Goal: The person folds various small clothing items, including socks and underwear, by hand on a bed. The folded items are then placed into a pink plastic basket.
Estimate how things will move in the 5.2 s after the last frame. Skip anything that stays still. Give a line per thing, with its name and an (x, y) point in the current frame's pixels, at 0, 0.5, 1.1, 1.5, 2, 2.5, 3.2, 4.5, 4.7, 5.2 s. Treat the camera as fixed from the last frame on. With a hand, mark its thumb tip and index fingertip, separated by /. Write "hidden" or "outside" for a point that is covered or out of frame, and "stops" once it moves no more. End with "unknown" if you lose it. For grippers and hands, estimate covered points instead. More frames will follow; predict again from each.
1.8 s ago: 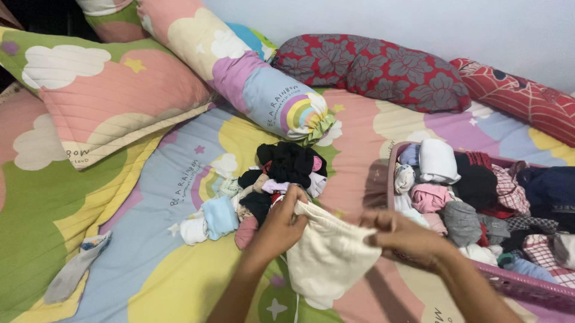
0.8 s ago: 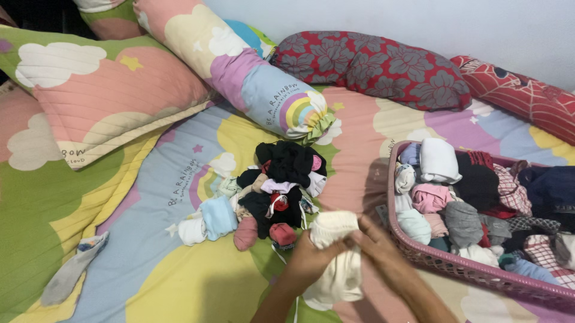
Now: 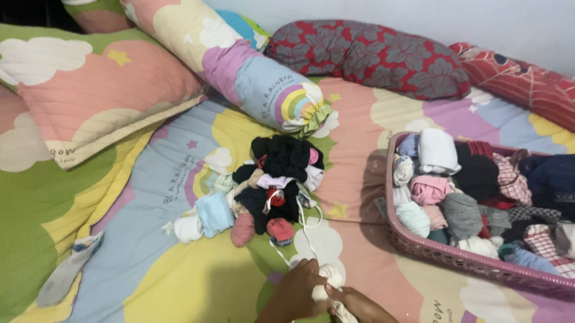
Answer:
cream underwear: (331, 285) (345, 294) (325, 278) (323, 274) (346, 265) (439, 218) (453, 183) (461, 185) stops
black underwear: (287, 158) (287, 158) (287, 158) (287, 158) (287, 158) (287, 158) (287, 158) (282, 136) (284, 157) (308, 175)
left hand: (325, 307)/(320, 290) (327, 297)/(326, 293) (317, 274)/(313, 277) (326, 288)/(323, 281) (348, 279)/(339, 262) (445, 227)/(434, 213) (438, 201)/(441, 173) (224, 92)/(224, 100) (196, 102)/(199, 108) (212, 162)/(222, 159)
right hand: (327, 287)/(327, 302) (355, 312)/(356, 290) (328, 303)/(325, 282) (330, 282)/(329, 286) (362, 272)/(364, 250) (460, 201)/(446, 207) (461, 177)/(470, 179) (318, 151)/(311, 149) (339, 156)/(333, 161) (376, 147)/(355, 153)

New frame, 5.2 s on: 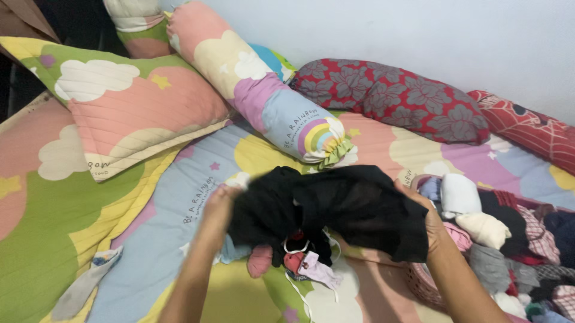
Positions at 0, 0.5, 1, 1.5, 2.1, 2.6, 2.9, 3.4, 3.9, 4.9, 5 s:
black underwear: (328, 208) (384, 228) (330, 238) (331, 255) (333, 260) (371, 266) (380, 259) (347, 243) (347, 255) (370, 306) (362, 307)
left hand: (237, 188)/(245, 185) (319, 234)/(320, 219) (334, 217)/(328, 196) (293, 249)/(293, 212) (284, 245)/(301, 250) (294, 249)/(276, 238) (397, 276)/(381, 248) (301, 223)/(315, 205) (304, 232)/(302, 222) (352, 278)/(364, 277) (356, 280)/(367, 281)
right hand: (400, 188)/(378, 192) (440, 192)/(419, 156) (360, 232)/(368, 199) (382, 238)/(365, 229) (403, 219)/(388, 224) (393, 248)/(394, 231) (394, 258)/(389, 238) (391, 236)/(394, 209) (402, 238)/(412, 246) (374, 285)/(355, 247) (373, 285)/(365, 264)

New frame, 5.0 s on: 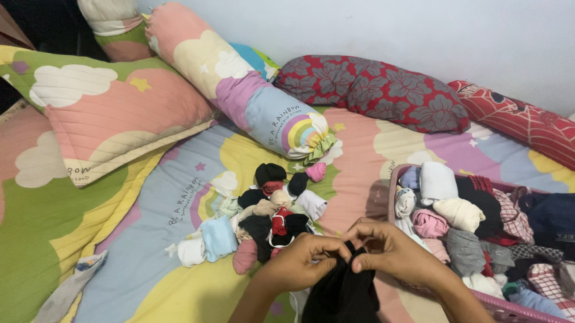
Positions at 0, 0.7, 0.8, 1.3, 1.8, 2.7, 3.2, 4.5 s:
black underwear: (343, 289) (328, 274) (321, 280) (336, 274) (321, 286) outside (341, 314) (349, 311)
left hand: (335, 263)/(345, 263) (317, 241)/(314, 231) (326, 242)/(322, 227) (340, 269)/(349, 255) (320, 271)/(321, 254) outside (332, 307)/(321, 300) (329, 293)/(330, 280)
right hand: (352, 267)/(344, 248) (355, 270)/(350, 271) (341, 279)/(342, 272) (338, 254)/(338, 245) outside/(307, 322) outside (341, 316)/(338, 308) (346, 312)/(341, 302)

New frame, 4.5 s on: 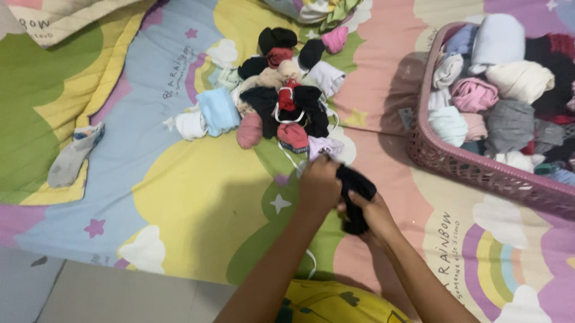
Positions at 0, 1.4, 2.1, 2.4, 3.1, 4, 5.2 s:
black underwear: (354, 195) (323, 179) (329, 178) (326, 170) (543, 117) (510, 125) hidden
red rolled garment: (287, 96) (287, 96) (287, 96) (287, 96) (287, 96) (287, 96) (290, 117)
left hand: (335, 178)/(337, 165) (315, 174)/(321, 172) (322, 171)/(323, 174) (324, 191)/(319, 171) (542, 137)/outside (457, 132)/(471, 104) (286, 133)/(276, 116)
right hand: (350, 195)/(346, 186) (330, 198)/(326, 172) (333, 167)/(337, 171) (338, 166)/(338, 152) (523, 135)/outside (511, 123)/(543, 96) (283, 130)/(292, 114)

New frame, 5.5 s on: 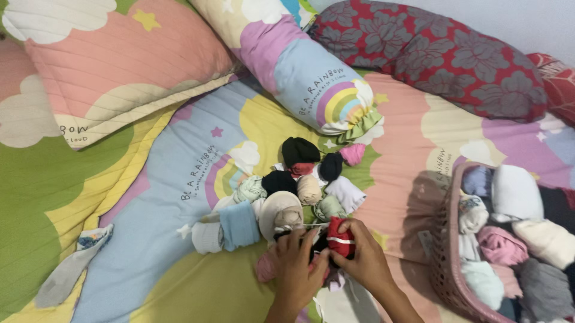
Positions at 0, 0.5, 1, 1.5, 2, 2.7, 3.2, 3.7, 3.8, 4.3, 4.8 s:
red rolled garment: (340, 238) (374, 236) outside outside outside outside stops
black sock: (339, 235) (339, 235) (339, 235) (339, 235) (339, 235) (347, 250) (521, 220) outside outside (564, 301) outside
black sock: (342, 235) (342, 235) (342, 235) (342, 235) (342, 235) (315, 245) (321, 238) (355, 182) (393, 201) (551, 312) outside
left hand: (324, 255)/(315, 232) (373, 239)/(376, 220) (468, 302)/(462, 282) outside outside (303, 234)/(298, 233) (323, 246)/(322, 225) (338, 180)/(346, 177) (379, 191)/(387, 188) (543, 290)/(545, 269) (568, 318)/(572, 307)
right hand: (332, 254)/(343, 231) (393, 246)/(386, 228) outside outside outside (350, 253)/(352, 243) (560, 235)/(533, 209) outside outside outside outside/(566, 299)

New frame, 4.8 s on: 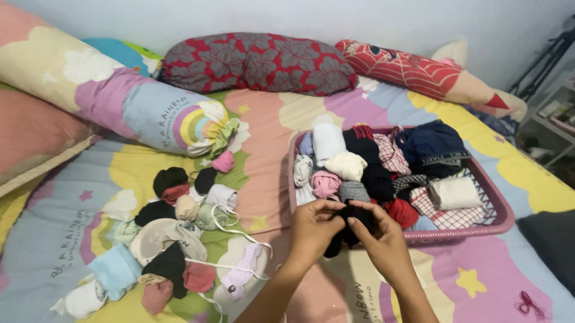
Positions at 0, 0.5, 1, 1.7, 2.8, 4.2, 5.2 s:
black sock: (359, 222) (364, 232) (373, 222) (370, 200) (354, 220) (304, 259) (293, 265)
black sock: (338, 233) (344, 248) (364, 226) (354, 202) (301, 218) (251, 277) (248, 253)
left hand: (344, 216)/(345, 208) (337, 206)/(336, 206) (366, 217)/(359, 215) (329, 212)/(333, 218) (308, 222)/(301, 205) (252, 262)/(252, 276) (211, 261)/(222, 248)
right hand: (352, 221)/(350, 204) (360, 219)/(357, 215) (382, 206)/(375, 205) (394, 207)/(379, 197) (340, 204)/(337, 221) (260, 270)/(264, 261) (286, 239)/(273, 237)

